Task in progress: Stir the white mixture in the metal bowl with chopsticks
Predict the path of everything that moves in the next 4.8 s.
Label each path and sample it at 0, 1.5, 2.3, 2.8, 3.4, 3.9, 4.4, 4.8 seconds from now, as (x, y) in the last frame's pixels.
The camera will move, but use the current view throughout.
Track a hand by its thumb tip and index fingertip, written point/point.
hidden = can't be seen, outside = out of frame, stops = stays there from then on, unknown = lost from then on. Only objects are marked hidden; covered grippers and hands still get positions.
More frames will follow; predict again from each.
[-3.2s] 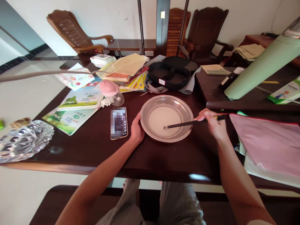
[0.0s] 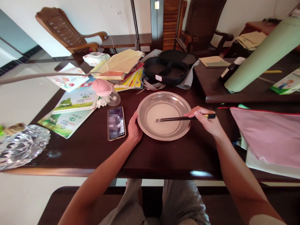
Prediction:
pair of black chopsticks: (186, 118) (193, 114) (188, 119) (186, 119) (195, 113) (198, 113) (199, 113) (194, 114)
right hand: (194, 111)/(190, 118) (199, 107)/(195, 114) (195, 111)/(191, 119) (192, 113)/(190, 118) (200, 106)/(196, 113) (204, 104)/(199, 112) (206, 102)/(200, 112) (200, 105)/(196, 113)

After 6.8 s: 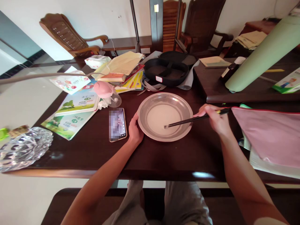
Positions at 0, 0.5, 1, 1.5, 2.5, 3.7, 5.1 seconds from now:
pair of black chopsticks: (197, 119) (191, 120) (189, 119) (188, 118) (187, 118) (200, 112) (192, 98)
right hand: (203, 106)/(198, 117) (198, 109)/(194, 118) (196, 110)/(193, 118) (195, 111)/(191, 118) (193, 112)/(190, 118) (205, 98)/(202, 110) (190, 84)/(191, 96)

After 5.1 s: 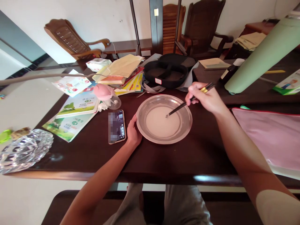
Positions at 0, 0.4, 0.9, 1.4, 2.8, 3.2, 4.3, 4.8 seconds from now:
pair of black chopsticks: (190, 101) (179, 105) (178, 107) (179, 109) (187, 102) (177, 111) (192, 110) (193, 102)
right hand: (187, 87)/(189, 99) (176, 97)/(179, 106) (174, 99)/(177, 107) (176, 100)/(179, 109) (179, 93)/(183, 105) (172, 105)/(177, 115) (181, 102)/(190, 114) (183, 94)/(188, 107)

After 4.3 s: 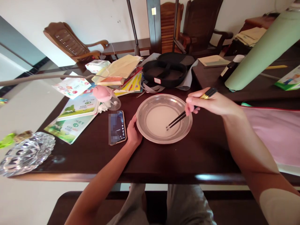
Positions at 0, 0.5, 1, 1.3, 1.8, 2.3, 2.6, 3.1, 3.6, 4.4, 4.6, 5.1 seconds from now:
pair of black chopsticks: (191, 109) (193, 101) (181, 103) (191, 110) (193, 102) (179, 107) (201, 105) (190, 102) (182, 105) (192, 103) (192, 111) (195, 104)
right hand: (180, 101)/(190, 113) (182, 93)/(188, 106) (173, 98)/(180, 109) (179, 104)/(190, 115) (181, 94)/(187, 106) (170, 101)/(179, 113) (188, 99)/(196, 112) (180, 95)/(189, 108) (174, 101)/(184, 111) (181, 100)/(192, 111) (181, 110)/(188, 120) (184, 100)/(192, 111)

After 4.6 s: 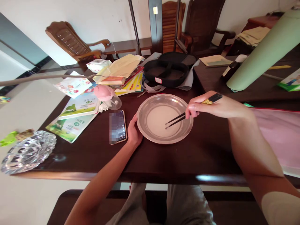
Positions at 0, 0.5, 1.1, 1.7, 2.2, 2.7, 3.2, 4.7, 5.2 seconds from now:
pair of black chopsticks: (193, 111) (196, 104) (189, 104) (181, 107) (179, 116) (198, 113) (192, 107) (197, 109) (185, 108)
right hand: (182, 110)/(189, 120) (185, 100)/(193, 111) (179, 100)/(185, 112) (171, 105)/(182, 115) (171, 115)/(177, 124) (186, 113)/(193, 124) (181, 106)/(193, 116) (184, 107)/(194, 118) (174, 105)/(186, 116)

